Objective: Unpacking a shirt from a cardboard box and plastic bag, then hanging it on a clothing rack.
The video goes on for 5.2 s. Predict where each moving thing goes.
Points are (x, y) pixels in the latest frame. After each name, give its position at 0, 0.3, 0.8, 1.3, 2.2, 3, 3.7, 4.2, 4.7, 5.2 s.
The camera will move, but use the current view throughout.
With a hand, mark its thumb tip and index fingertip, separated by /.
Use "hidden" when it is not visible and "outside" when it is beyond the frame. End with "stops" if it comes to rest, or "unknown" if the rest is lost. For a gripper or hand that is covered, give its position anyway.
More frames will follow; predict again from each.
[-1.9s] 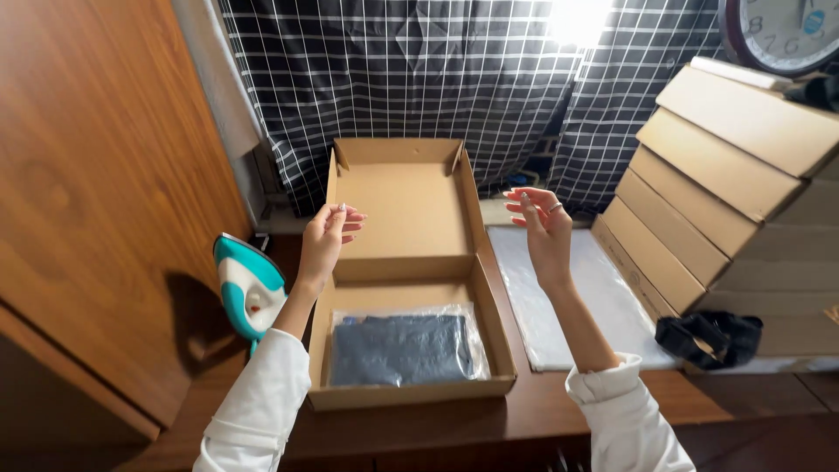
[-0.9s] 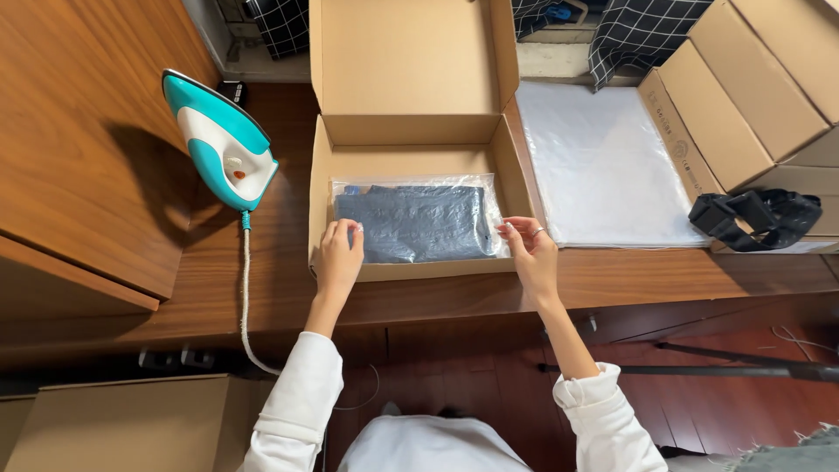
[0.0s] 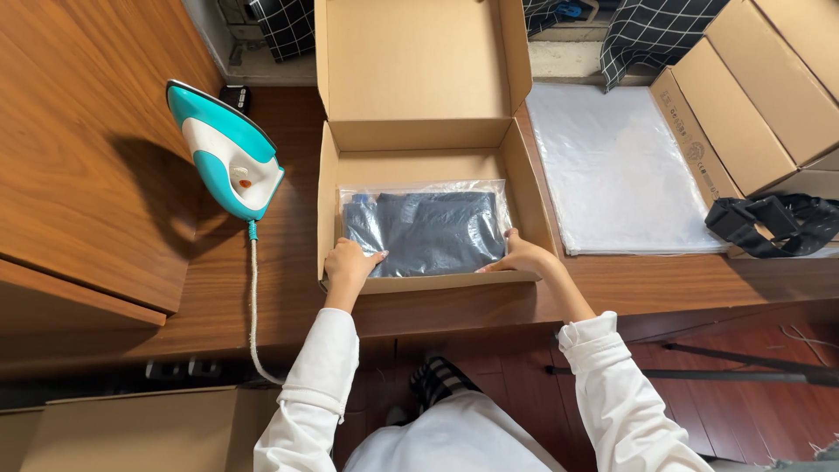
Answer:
clear plastic zip bag: (425, 229) (429, 221) (430, 215) (433, 199) (444, 231) (449, 223) (438, 260) (439, 283) (433, 271) (448, 267)
black printed T-shirt: (423, 233) (429, 220) (430, 210) (434, 193) (457, 251) (450, 272) (442, 290) (439, 274) stops
left hand: (383, 257)/(347, 253) (364, 208)/(364, 221) (384, 209)/(344, 207) (380, 199)/(368, 198) (355, 192)/(358, 193) (313, 140)/(323, 135) (374, 191)/(393, 189) (380, 234)/(388, 239) (302, 240)/(309, 237) (299, 238)/(300, 235)
right hand: (478, 272)/(508, 235) (495, 220)/(498, 217) (503, 212)/(508, 214) (497, 210)/(497, 196) (578, 181)/(536, 179) (591, 157)/(585, 153) (457, 218)/(445, 199) (394, 245)/(395, 243) (525, 242)/(528, 243) (580, 235)/(586, 240)

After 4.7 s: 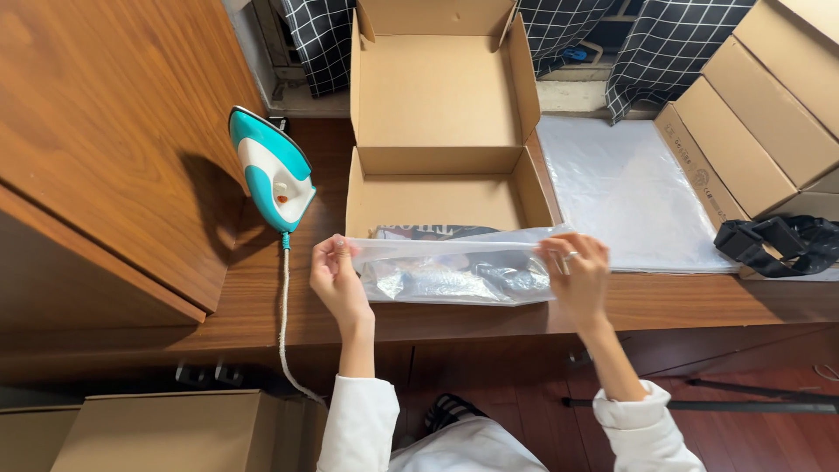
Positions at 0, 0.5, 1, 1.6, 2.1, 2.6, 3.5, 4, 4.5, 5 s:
left hand: (338, 239)/(343, 237) (336, 237)/(336, 234) (438, 239)/(443, 228) (522, 274)/(532, 257) (520, 266)/(528, 256) (508, 264)/(499, 262) (532, 263)/(527, 261) (341, 234)/(336, 240) (365, 221)/(330, 197) (500, 266)/(504, 261)
right hand: (537, 247)/(539, 247) (587, 241)/(593, 245) (565, 248)/(562, 246) (545, 253)/(538, 250) (548, 254)/(540, 254) (554, 258)/(543, 256) (543, 250)/(543, 258) (612, 225)/(608, 237) (611, 237)/(603, 247) (581, 261)/(576, 268)

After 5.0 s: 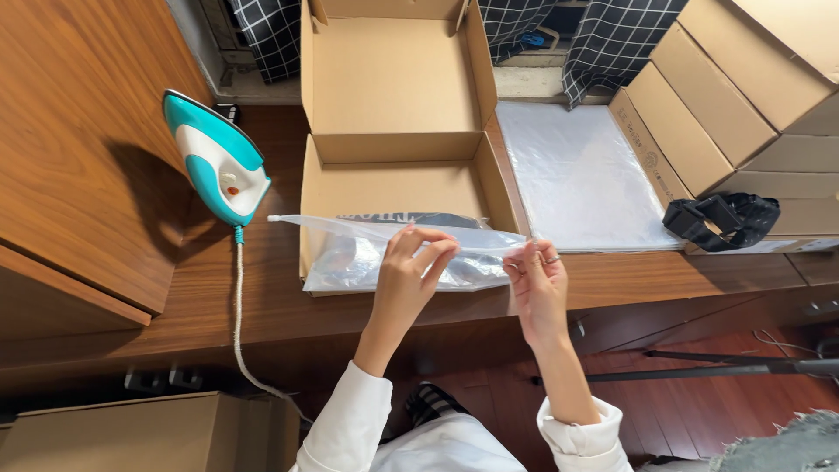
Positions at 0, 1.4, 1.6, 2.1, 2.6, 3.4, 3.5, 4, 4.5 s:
clear plastic zip bag: (413, 256) (418, 251) (416, 250) (424, 248) (415, 236) (409, 240) (409, 242) (404, 244) (400, 242)
left hand: (455, 253)/(459, 248) (342, 221)/(342, 221) (352, 237)/(349, 226) (352, 233)/(370, 219) (352, 218)/(367, 197) (360, 200)/(337, 157) (363, 207)/(338, 167) (347, 210)/(336, 189) (319, 206)/(331, 203)
right hand: (534, 245)/(530, 252) (549, 239)/(542, 242) (519, 230)/(531, 225) (387, 219)/(390, 227) (419, 221)/(424, 204) (427, 270)/(416, 247) (426, 275)/(413, 239) (428, 268)/(402, 252) (414, 257)/(404, 252)

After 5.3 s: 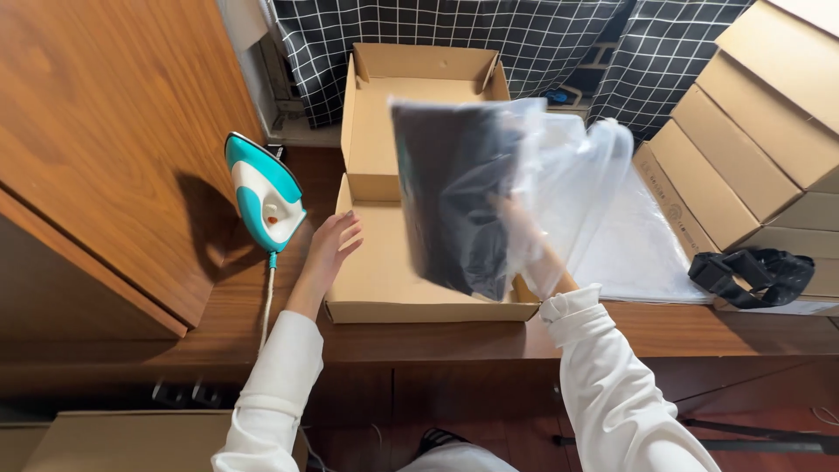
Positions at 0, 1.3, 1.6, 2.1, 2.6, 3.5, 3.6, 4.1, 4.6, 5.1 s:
clear plastic zip bag: (511, 197) (457, 202) (432, 197) (449, 221) (422, 221) hidden hidden hidden hidden hidden
black printed T-shirt: (456, 197) (504, 195) (578, 192) (629, 265) (656, 305) outside hidden hidden hidden hidden
left hand: (354, 212)/(352, 215) (328, 174)/(340, 177) (304, 176)/(312, 175) (342, 170)/(348, 177) (339, 186)/(330, 181) outside outside outside outside outside
right hand: (479, 195)/(487, 198) (519, 213)/(536, 192) (593, 209)/(612, 197) (673, 266)/(682, 259) (706, 302)/(711, 295) outside outside unknown

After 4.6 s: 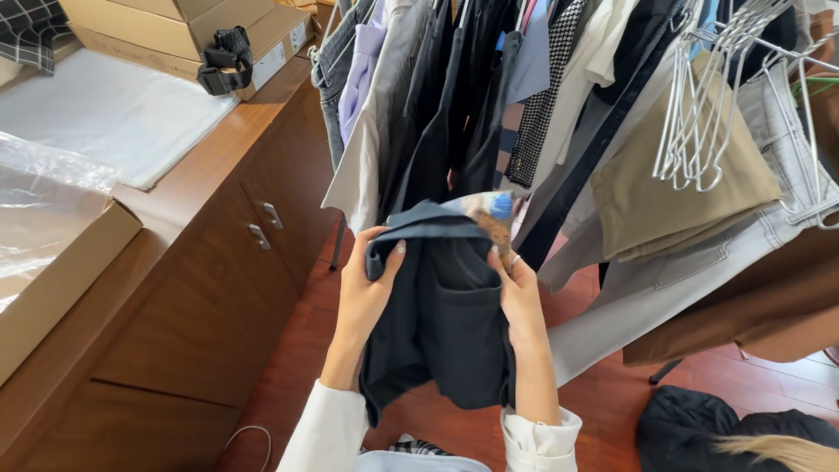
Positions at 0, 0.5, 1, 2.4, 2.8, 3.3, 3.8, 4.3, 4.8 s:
black printed T-shirt: (439, 308) (408, 326) (384, 326) (229, 353) (266, 361) (342, 347) (508, 365) (589, 349) (568, 290)
left hand: (398, 241)/(391, 229) (364, 244)/(368, 252) (333, 228)/(343, 234) (137, 293)/(138, 288) (204, 287)/(205, 284) (260, 280)/(262, 282) (451, 257)/(451, 263) (511, 236)/(509, 244) (495, 197)/(495, 209)
right hand: (489, 243)/(480, 247) (448, 265)/(441, 261) (411, 307)/(422, 270) (359, 275)/(358, 280) (391, 291)/(389, 300) (455, 290)/(452, 298) (607, 343)/(607, 336) (688, 309)/(687, 316) (664, 229)/(652, 212)

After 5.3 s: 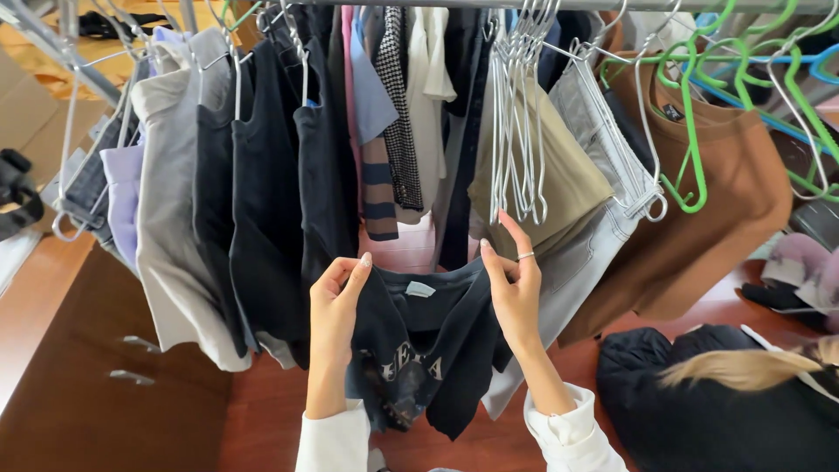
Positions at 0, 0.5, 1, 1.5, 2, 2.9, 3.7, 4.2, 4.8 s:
black printed T-shirt: (419, 341) (410, 316) (409, 317) (450, 363) (545, 456) outside outside outside outside
white wire hanger: hidden (492, 124) (495, 118) (471, 178) (508, 277) (456, 385) (517, 388) (503, 368) (526, 441)
left hand: (367, 258)/(372, 272) (369, 241)/(372, 258) (363, 235)/(368, 252) (352, 279)/(374, 284) (411, 344)/(450, 349) (483, 398)/(488, 448) (479, 416)/(488, 455) (517, 439)/outside (369, 435)/outside
right hand: (487, 248)/(498, 214) (501, 212)/(483, 235) (514, 203)/(486, 227) (590, 292)/(566, 327) (759, 413)/(702, 426) (558, 408)/(540, 394) (572, 385)/(572, 411) (561, 391)/(552, 393) (570, 433)/(557, 428)

